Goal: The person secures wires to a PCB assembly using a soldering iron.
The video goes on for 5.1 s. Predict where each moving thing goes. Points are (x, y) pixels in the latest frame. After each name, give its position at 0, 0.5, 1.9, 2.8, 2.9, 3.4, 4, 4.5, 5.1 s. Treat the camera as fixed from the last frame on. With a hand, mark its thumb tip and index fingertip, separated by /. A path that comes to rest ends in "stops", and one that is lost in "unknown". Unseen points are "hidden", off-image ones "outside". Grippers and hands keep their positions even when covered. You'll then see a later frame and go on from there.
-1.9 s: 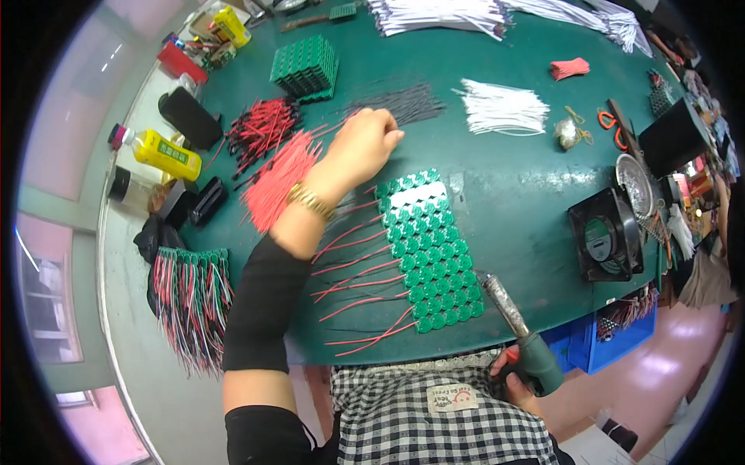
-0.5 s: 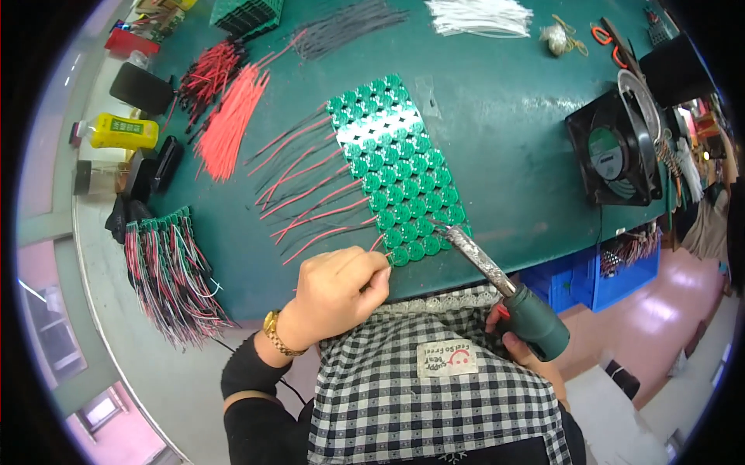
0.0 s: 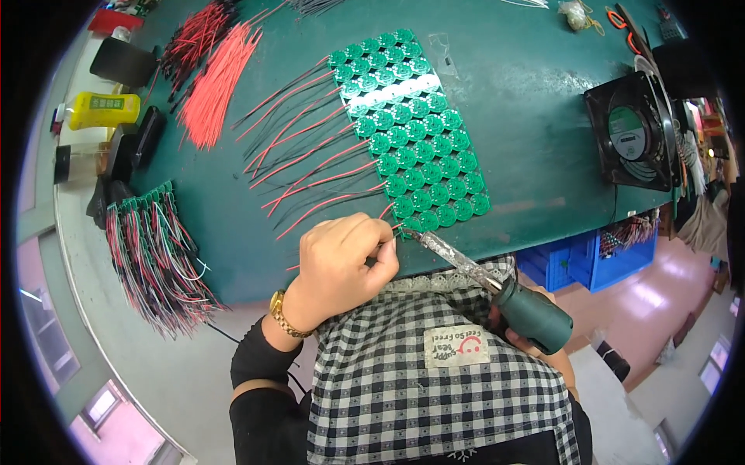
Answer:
green soldering gun: (518, 302) (528, 298) (552, 263) (559, 233) (568, 234) (576, 229) (549, 136) (471, 120) (460, 126)
bunch of white wires: hidden hidden hidden (542, 8) (529, 9) (466, 23) (298, 61) (302, 85) (302, 83)
thin black wire: (375, 255) (376, 251) hidden hidden hidden hidden hidden (324, 247) (324, 247)
left hand: (383, 242)/(382, 244) (384, 240)/(381, 242) (445, 51)/(438, 40) outside (504, 18)/(493, 10) (483, 76)/(474, 64) (306, 66)/(299, 68) (310, 87)/(305, 83) (312, 84)/(306, 79)
right hand: (493, 336)/(497, 304) (498, 338)/(499, 300) (532, 297)/(533, 256) (522, 259)/(529, 237) (530, 258)/(545, 238) (537, 256)/(546, 238) (529, 197)/(515, 154) (455, 178)/(446, 143) (446, 191)/(439, 163)

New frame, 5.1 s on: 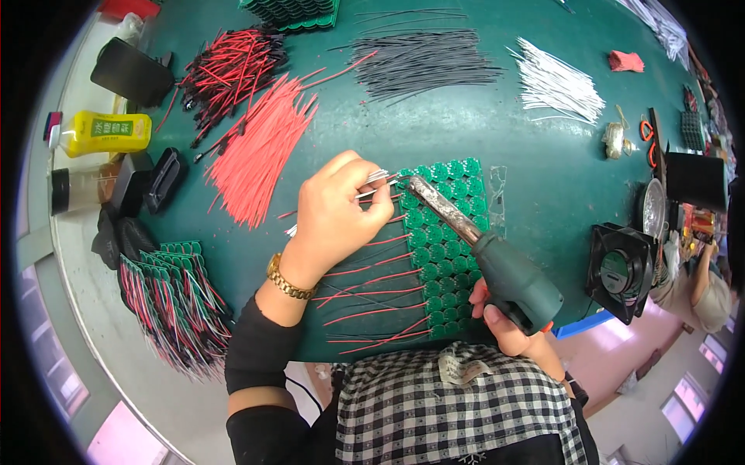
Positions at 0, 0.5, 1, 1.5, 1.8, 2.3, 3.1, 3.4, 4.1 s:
green soldering gun: (501, 258) (522, 258) (528, 268) (511, 279) (502, 277) (512, 277) (547, 277) (549, 277) (526, 294)
bunch of white wires: (371, 185) (373, 184) (371, 182) (373, 200) (371, 199) (369, 197) (357, 162) (356, 198) (372, 211)
left hand: (381, 189)/(377, 184) (382, 188)/(379, 182) (380, 187)/(378, 183) (387, 206)/(384, 197) unknown
right hand: (479, 312)/(477, 284) (492, 314)/(487, 273) (503, 323)/(496, 277) (488, 330)/(481, 292) (480, 329)/(476, 307) (486, 328)/(484, 289) (526, 329)/(516, 287) (546, 328)/(516, 290) (512, 355)/(491, 302)

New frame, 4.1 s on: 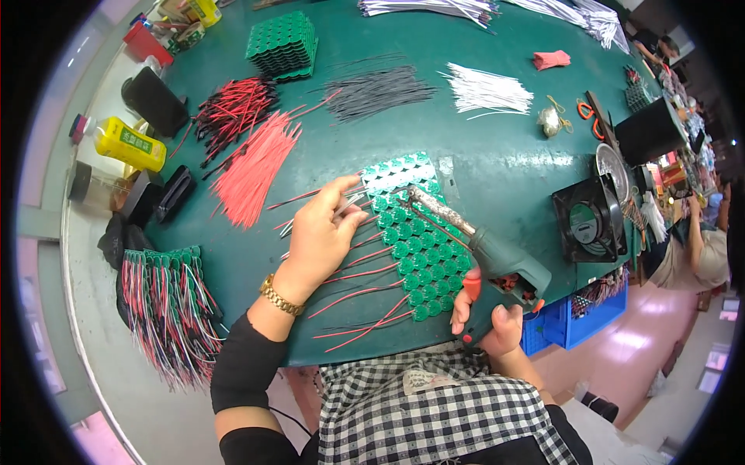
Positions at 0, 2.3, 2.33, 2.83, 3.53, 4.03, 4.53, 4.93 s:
green soldering gun: (494, 251) (473, 258) (479, 261) (497, 260) (467, 280) (466, 280) (476, 282) (470, 279)
bunch of white wires: (346, 206) (342, 209) (343, 210) (346, 208) (345, 229) stops
left hand: (362, 212)/(357, 191) (356, 211)/(353, 208) (355, 212)/(352, 209) (355, 208)/(351, 204) (357, 231)/(352, 229) stops
right hand: (498, 312)/(465, 273) (455, 312)/(452, 288) (460, 315)/(456, 283) (462, 324)/(474, 274) (462, 341)/(447, 302) (460, 340)/(447, 321) (468, 344)/(453, 297) (465, 338)/(452, 300)

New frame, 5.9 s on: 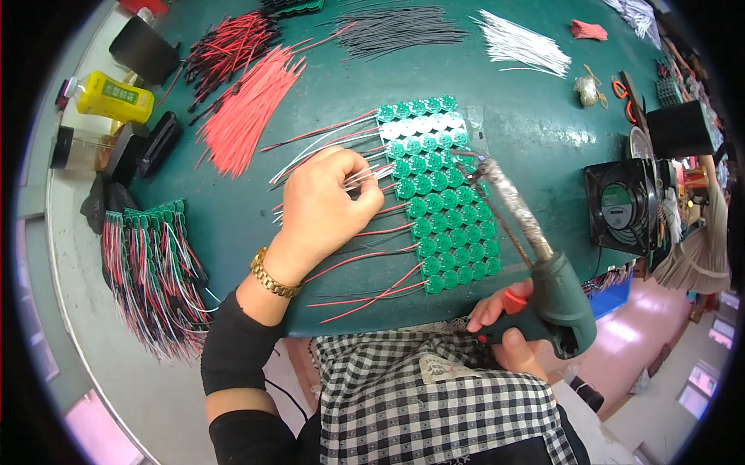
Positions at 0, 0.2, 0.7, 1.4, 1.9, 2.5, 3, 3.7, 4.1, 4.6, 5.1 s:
green soldering gun: (554, 282) (519, 281) (496, 284) (503, 285) (543, 294) (519, 297) (497, 278) (543, 287) (550, 299) (513, 308) (503, 307)
bunch of white wires: (355, 181) (349, 185) (351, 202) (354, 202) (354, 202) (350, 212) (355, 212) (356, 212) (355, 215) (352, 220) (361, 220)
left hand: (366, 182)/(360, 181) (364, 181)/(357, 181) (364, 201)/(358, 198) (367, 204)/(361, 199) (366, 201)/(360, 195) (367, 208)/(362, 207) stops
right hand: (507, 334)/(506, 281) (485, 333)/(483, 287) (467, 344)/(466, 292) (469, 336)/(467, 305) (509, 342)/(503, 294) (490, 349)/(479, 297) (470, 328)/(465, 312) (514, 338)/(504, 289) (514, 337)/(510, 299) (483, 338)/(481, 315) (470, 336)/(470, 324)

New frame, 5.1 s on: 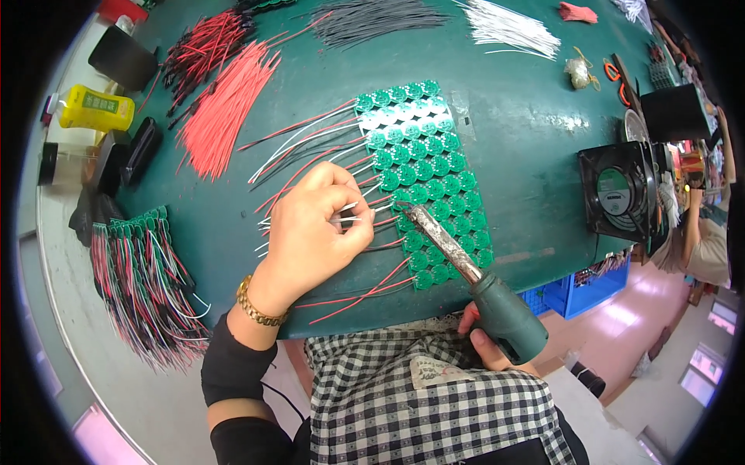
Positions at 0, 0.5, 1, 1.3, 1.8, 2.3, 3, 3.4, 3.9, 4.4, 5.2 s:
green soldering gun: (498, 300) (502, 304) (500, 304) (488, 302) (509, 303) (495, 299) (577, 265) (569, 263) (579, 272) (506, 318) (496, 319)
bunch of white wires: (343, 215) (345, 215) (344, 215) (345, 215) (346, 215) (344, 217) (341, 218) (339, 217) (338, 219) (357, 232) (359, 232)
right hand: (465, 332)/(464, 318) (466, 333)/(465, 316) (465, 340)/(467, 310) (456, 340)/(461, 311) (474, 337)/(474, 303) (465, 332)/(459, 317) (569, 309)/(548, 279) (574, 301)/(556, 280) (570, 320)/(552, 289) (475, 344)/(471, 328) (464, 348)/(466, 319)

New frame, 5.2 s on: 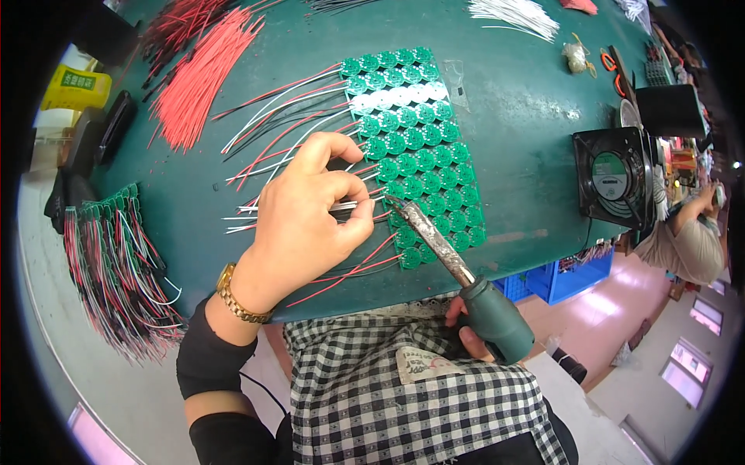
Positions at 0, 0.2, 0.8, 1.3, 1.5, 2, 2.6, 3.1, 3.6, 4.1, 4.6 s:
green soldering gun: (487, 303) (506, 304) (504, 301) (503, 295) (504, 298) (511, 303) (501, 313) (496, 310) (520, 306) (504, 308) (495, 308)
bunch of white wires: (341, 206) (342, 206) (341, 209) (343, 204) (344, 203) (351, 215) (358, 230) stops
left hand: (359, 206)/(356, 204) (360, 205)/(355, 205) (361, 208)/(353, 207) (355, 190)/(345, 184) (363, 200)/(358, 197) (362, 214)/(385, 206) (369, 227)/(366, 228) (373, 223)/(371, 224) stops
right hand: (453, 334)/(454, 302) (461, 332)/(457, 308) (467, 327)/(461, 298) (468, 319)/(463, 293) (471, 326)/(465, 299) (481, 332)/(474, 307) (472, 348)/(467, 320) (469, 344)/(462, 319) (488, 338)/(477, 307) (476, 349)/(468, 299) (469, 345)/(464, 308)

